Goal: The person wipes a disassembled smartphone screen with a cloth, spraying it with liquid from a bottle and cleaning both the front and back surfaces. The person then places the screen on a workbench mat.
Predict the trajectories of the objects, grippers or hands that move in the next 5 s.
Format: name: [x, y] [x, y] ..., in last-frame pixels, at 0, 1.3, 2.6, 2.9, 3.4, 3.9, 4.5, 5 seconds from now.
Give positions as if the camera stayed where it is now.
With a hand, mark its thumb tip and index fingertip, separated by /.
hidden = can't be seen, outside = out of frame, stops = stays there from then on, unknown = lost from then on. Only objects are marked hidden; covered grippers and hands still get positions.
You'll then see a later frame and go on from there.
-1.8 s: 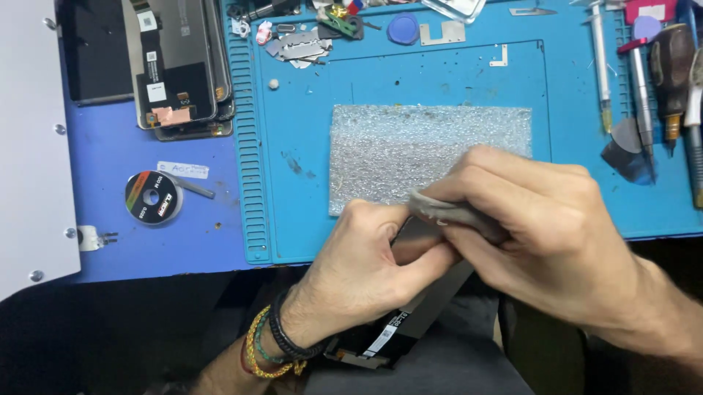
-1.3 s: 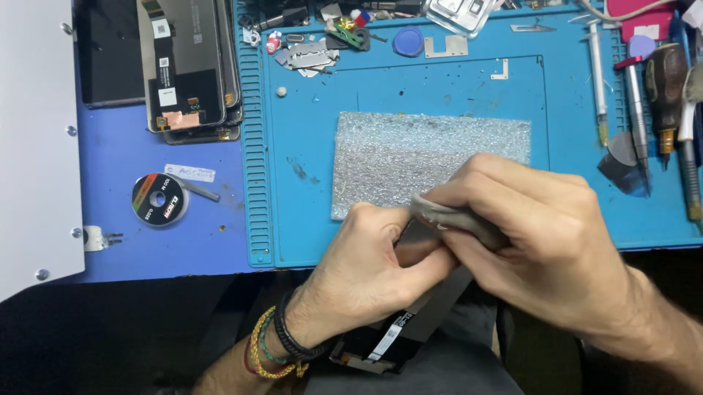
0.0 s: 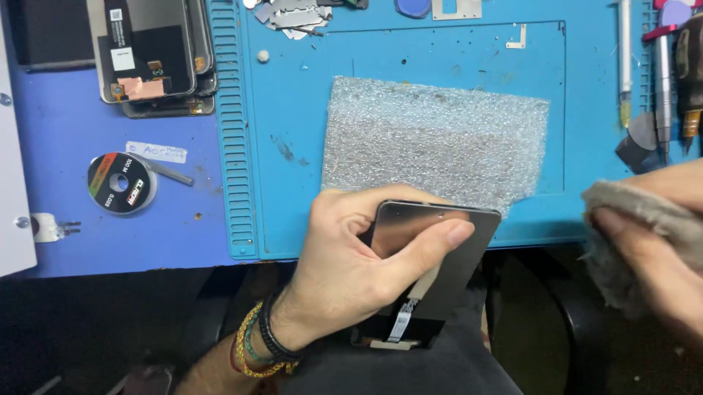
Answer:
smartphone screen with flex cable: [426, 274] [415, 268] [406, 287] [412, 293] [425, 301] [407, 337] [435, 307] [413, 315]
gray cleaning cloth: [632, 241] [504, 230] [525, 254] [532, 267] [535, 290] [561, 293] [531, 285] [571, 265]
left hand: [464, 228]/[454, 228] [440, 207]/[417, 220] [413, 195]/[402, 210] [442, 219]/[420, 229] [462, 243]/[442, 241] [477, 294]/[458, 294] [474, 245]/[455, 246] [485, 267]/[455, 268]
right hand: [602, 209]/[597, 198] [473, 204]/[496, 190] [500, 213]/[508, 207] [503, 224]/[506, 221] [512, 242]/[514, 248] [509, 289]/[499, 293] [518, 234]/[513, 234] [528, 219]/[514, 225]

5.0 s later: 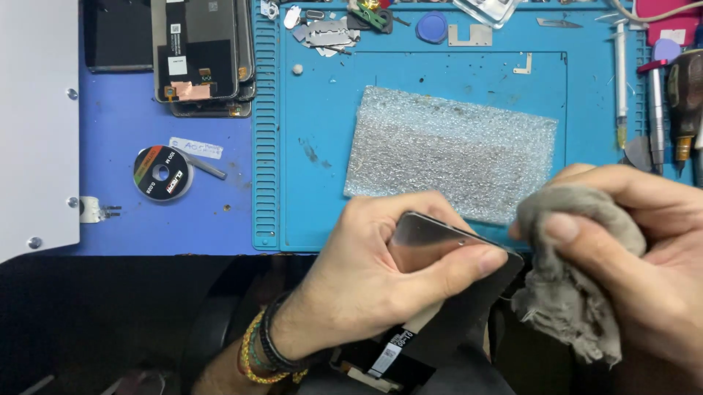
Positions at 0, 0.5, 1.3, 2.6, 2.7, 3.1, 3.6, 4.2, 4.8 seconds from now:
smartphone screen with flex cable: [428, 302] [415, 317] [425, 294] [484, 219] [501, 172] [414, 150] [424, 168] [480, 183] [442, 149]
gray cleaning cloth: [571, 269] [575, 271] [567, 233] [644, 288] [615, 292] [545, 264] [574, 244] [557, 304] [563, 278]
left hand: [495, 261]/[468, 263] [512, 289]/[465, 270] [518, 261]/[473, 241] [201, 136]/[387, 51] [216, 206]/[390, 92] [480, 138]/[470, 93] [476, 159]/[484, 122] [549, 209]/[568, 177] [521, 161]/[511, 112]
right hand: [534, 226]/[521, 232] [525, 260]/[511, 262] [506, 227]/[534, 233] [632, 192]/[620, 199] [652, 192]/[645, 208] [591, 231]/[570, 192] [637, 205]/[650, 192] [518, 235]/[533, 164] [588, 280]/[608, 252]

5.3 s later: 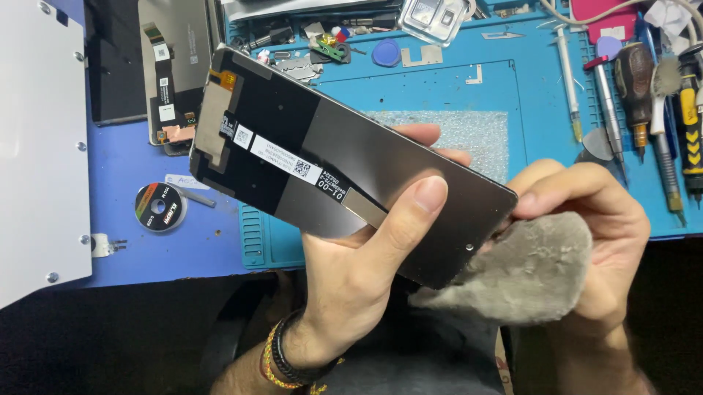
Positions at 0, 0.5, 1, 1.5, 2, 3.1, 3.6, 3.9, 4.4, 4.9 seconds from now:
smartphone screen with flex cable: [351, 167] [349, 167] [343, 127] [342, 141] [355, 154] [407, 167] [374, 194] [380, 208] [394, 222] [392, 224]
gray cleaning cloth: [522, 269] [491, 265] [484, 276] [461, 293] [456, 281] [478, 255] [448, 270] [450, 279] [457, 266] [453, 266]
left hand: [436, 186]/[429, 139] [426, 192]/[438, 174] [429, 190]/[423, 166] [404, 168]/[403, 167] [405, 174]/[388, 201] [436, 225]/[426, 164] [407, 158]/[351, 113] [417, 179]/[365, 134] [432, 213]/[393, 162] [429, 219]/[390, 166]
right hand: [525, 243]/[528, 205] [487, 210]/[494, 208] [480, 223]/[478, 223] [461, 240]/[452, 244] [457, 227]/[452, 233] [481, 188]/[482, 201] [458, 209]/[453, 212] [466, 206]/[460, 211] [479, 184]/[474, 193] [471, 186]/[467, 195]

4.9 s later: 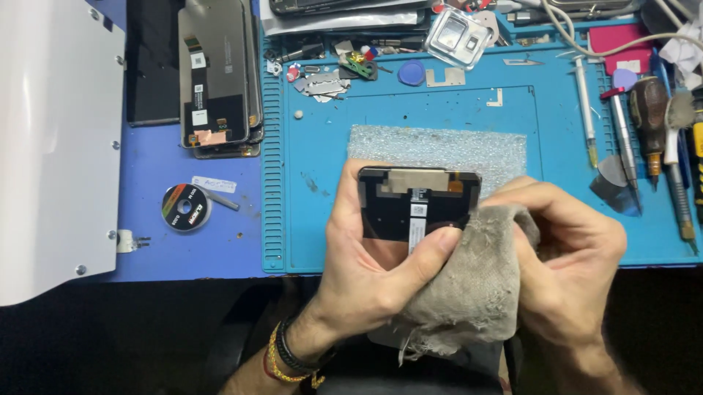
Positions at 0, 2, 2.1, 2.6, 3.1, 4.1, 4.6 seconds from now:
smartphone screen with flex cable: [417, 236] [382, 280] [398, 287] [346, 253] [341, 238] [323, 223] [293, 248]
gray cleaning cloth: [472, 280] [621, 289] [598, 318] [552, 308] [552, 298] [565, 272] [527, 266]
silvery foam sheet: [437, 156] [437, 156] [437, 156] [437, 156] [437, 156] [461, 209] [444, 204]
left hand: [454, 234]/[418, 180] [429, 269]/[421, 183] [443, 299]/[446, 180] [395, 300]/[431, 173] [388, 263]/[412, 125] [381, 233]/[348, 179] [353, 266]/[376, 159]
right hand: [494, 204]/[488, 212] outside/[698, 219] [600, 237]/[600, 210] [575, 283]/[561, 275] [570, 264]/[560, 258] [554, 223]/[562, 149] [509, 231]/[525, 150]

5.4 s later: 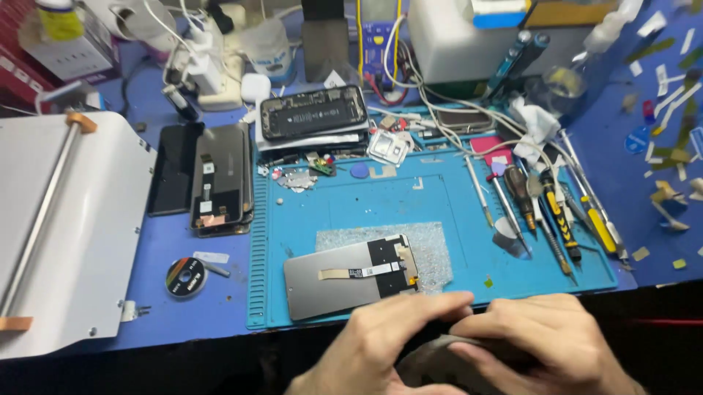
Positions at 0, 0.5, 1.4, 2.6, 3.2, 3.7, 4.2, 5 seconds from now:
gray cleaning cloth: [445, 364] [494, 368] [486, 357] [514, 316] [601, 354] [582, 357] [504, 343] [469, 334]
clear spray bottle: [571, 75] [571, 75] [571, 75] hidden outside outside [570, 80] [520, 111]
left hand: outside/[463, 300] [460, 382]/[442, 363] [495, 383]/[466, 342] [498, 301]/[502, 327] [588, 341]/[554, 364] [567, 338]/[548, 360] [491, 319]/[493, 335] [469, 293]/[491, 297]
right hand: [456, 349]/[461, 335] [556, 378]/[551, 359] [511, 352]/[511, 318] unknown

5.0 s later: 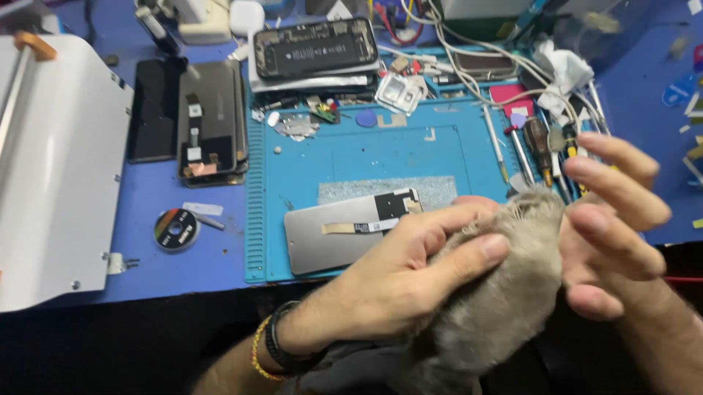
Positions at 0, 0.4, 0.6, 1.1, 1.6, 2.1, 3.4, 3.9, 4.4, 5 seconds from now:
smartphone screen with flex cable: [351, 228] [351, 228] [351, 228] [351, 228] [351, 228] [351, 228] [357, 222] [373, 237] [371, 261] [365, 268]
gray cleaning cloth: [494, 291] [456, 251] [479, 268] [523, 281] [536, 284] [549, 304] [530, 266] [531, 283] [509, 253] [489, 254]
left hand: [499, 247]/[520, 252] [450, 210]/[459, 192] [482, 219]/[464, 205] [536, 222]/[551, 229] [535, 239]/[548, 234] [558, 244]/[584, 239] [425, 260]/[389, 185] [419, 219]/[388, 195] [401, 218]/[402, 225] [408, 233]/[399, 244]
right hand: [538, 259]/[582, 281] [521, 189]/[549, 212] [593, 181]/[554, 136] [583, 265]/[553, 266] [600, 223]/[565, 214] outside/[630, 323] [539, 244]/[516, 246] [465, 243]/[458, 241] [463, 230]/[443, 237] [435, 231]/[437, 253]

